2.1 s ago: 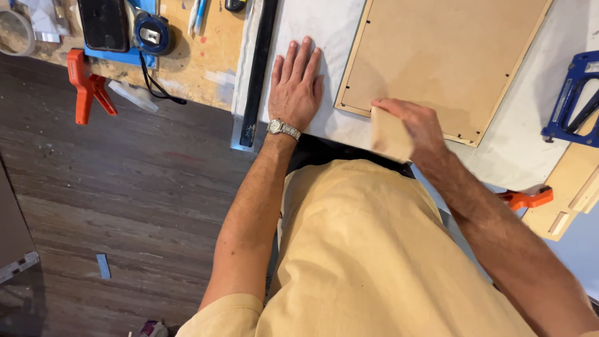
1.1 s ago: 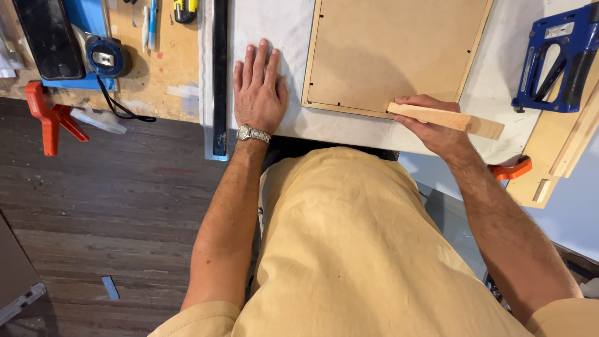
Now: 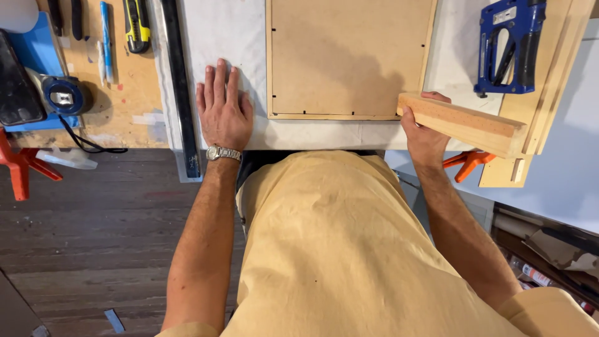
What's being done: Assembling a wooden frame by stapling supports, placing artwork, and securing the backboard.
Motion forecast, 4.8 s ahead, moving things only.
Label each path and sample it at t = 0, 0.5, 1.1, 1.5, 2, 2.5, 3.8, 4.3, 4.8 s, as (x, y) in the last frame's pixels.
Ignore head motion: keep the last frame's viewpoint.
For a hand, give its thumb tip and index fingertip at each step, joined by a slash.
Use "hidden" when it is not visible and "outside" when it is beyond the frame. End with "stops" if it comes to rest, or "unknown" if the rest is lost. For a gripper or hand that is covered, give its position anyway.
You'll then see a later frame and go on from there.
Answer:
light wooden block: (461, 123) (452, 119) (468, 135) (479, 104) (428, 168) (423, 164) (437, 104) (439, 101) (460, 72)
left hand: (244, 94)/(235, 68) (246, 94)/(235, 67) (245, 93)/(234, 67) (245, 94)/(235, 69) (245, 95)/(235, 68) (246, 93)/(235, 66) (245, 89)/(236, 66) (242, 72)/(231, 42) outside
right hand: (408, 108)/(424, 95) (403, 104)/(420, 91) (418, 105)/(433, 95) (435, 135)/(455, 117) (424, 138)/(439, 110) (420, 127)/(432, 105) (436, 67)/(453, 26) (432, 65)/(448, 20) (458, 23)/outside

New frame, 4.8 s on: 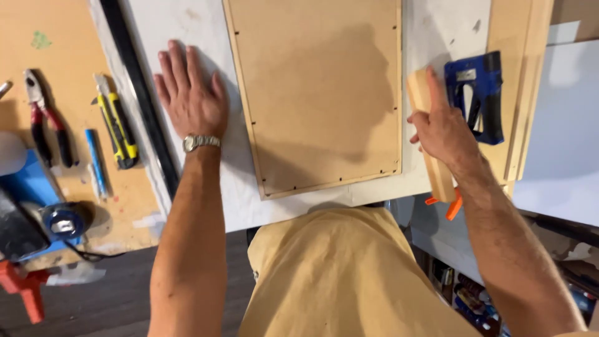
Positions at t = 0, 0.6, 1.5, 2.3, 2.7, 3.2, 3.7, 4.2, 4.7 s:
light wooden block: (431, 134) (412, 79) outside outside outside outside stops
green picture frame with lips artwork and backboard: (318, 86) (318, 86) (318, 86) (318, 86) (318, 86) (318, 86) (318, 86) outside (337, 53)
left hand: (216, 74)/(189, 45) (215, 72)/(185, 44) (215, 70)/(187, 44) (218, 71)/(190, 45) (215, 72)/(187, 45) (208, 88)/(195, 69) (238, 85)/(234, 83) (159, 33)/(216, 69) (191, 52)/(193, 20)
right hand: (420, 113)/(430, 68) (407, 57)/(416, 12) outside outside outside (402, 83)/(407, 80) (401, 67)/(403, 67) (559, 5)/outside (500, 49)/(476, 20)

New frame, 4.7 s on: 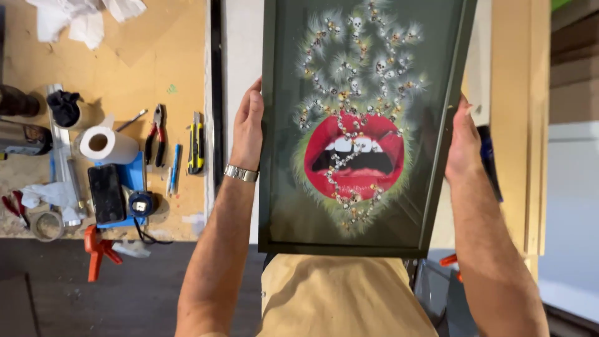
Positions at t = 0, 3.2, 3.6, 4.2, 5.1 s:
green picture frame with lips artwork and backboard: (360, 117) (322, 115) stops
flat brush with yellow wooden handle: hidden hidden hidden (405, 136) (404, 119)
left hand: (254, 92)/(260, 79) (251, 98)/(244, 78) stops

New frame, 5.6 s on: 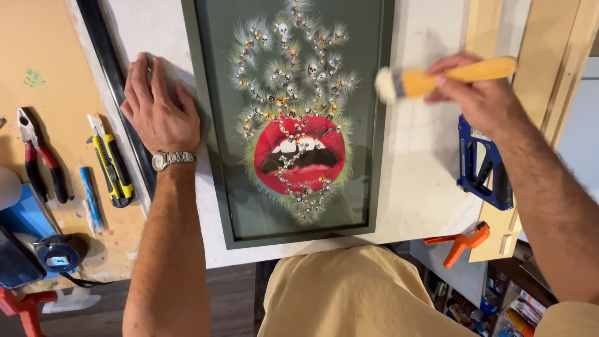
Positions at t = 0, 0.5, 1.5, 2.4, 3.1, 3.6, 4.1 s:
flat brush with yellow wooden handle: (443, 79) (448, 85) hidden (297, 293) (334, 257) (228, 336) (285, 252)
left hand: (178, 90)/(159, 60) (180, 92)/(160, 60) (178, 96)/(159, 67) (154, 229)/(139, 217) (105, 258)/(88, 246) (94, 276)/(79, 263) (137, 251)/(132, 239)

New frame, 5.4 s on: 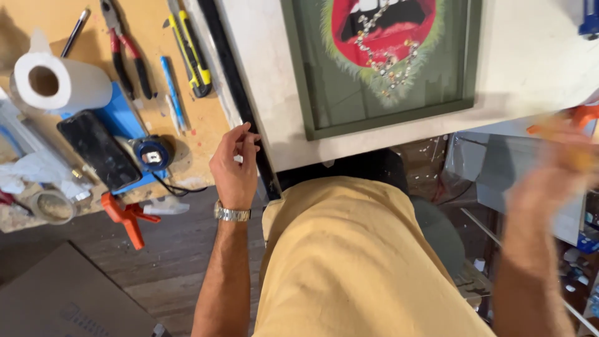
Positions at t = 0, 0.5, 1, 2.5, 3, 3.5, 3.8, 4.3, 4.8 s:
flat brush with yellow wooden handle: (566, 145) (477, 104) (349, 46) hidden hidden outside outside outside outside
left hand: (247, 139)/(247, 125) (243, 153)/(242, 141) (259, 130)/(259, 117) outside outside outside outside outside outside

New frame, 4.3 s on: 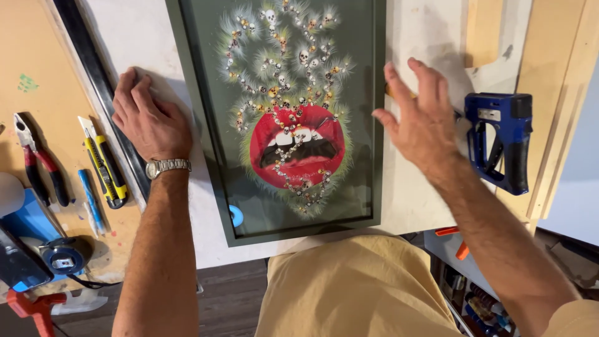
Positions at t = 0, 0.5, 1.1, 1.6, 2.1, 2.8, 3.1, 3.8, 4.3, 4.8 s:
green picture frame with lips artwork and backboard: (288, 103) (288, 103) (288, 103) (288, 103) (288, 103) (288, 103) (288, 103) (300, 117) (388, 146) (392, 229)
flat brush with yellow wooden handle: (412, 98) (412, 98) (424, 85) (442, 72) (419, 123) (387, 170) (415, 133) (485, 40) hidden hidden
left hand: (157, 106)/(150, 81) (155, 103)/(150, 81) (160, 106)/(151, 80) (159, 105)/(152, 80) (163, 106)/(155, 82) (159, 103)/(155, 82) (163, 108)/(155, 86) (218, 150)/(206, 134) (242, 137)/(255, 122) (209, 206)/(225, 227)
right hand: (372, 114)/(389, 63) (370, 139)/(376, 103) (411, 108)/(430, 75) (425, 72)/(433, 65) (417, 138)/(418, 139) (418, 160)/(418, 176) unknown

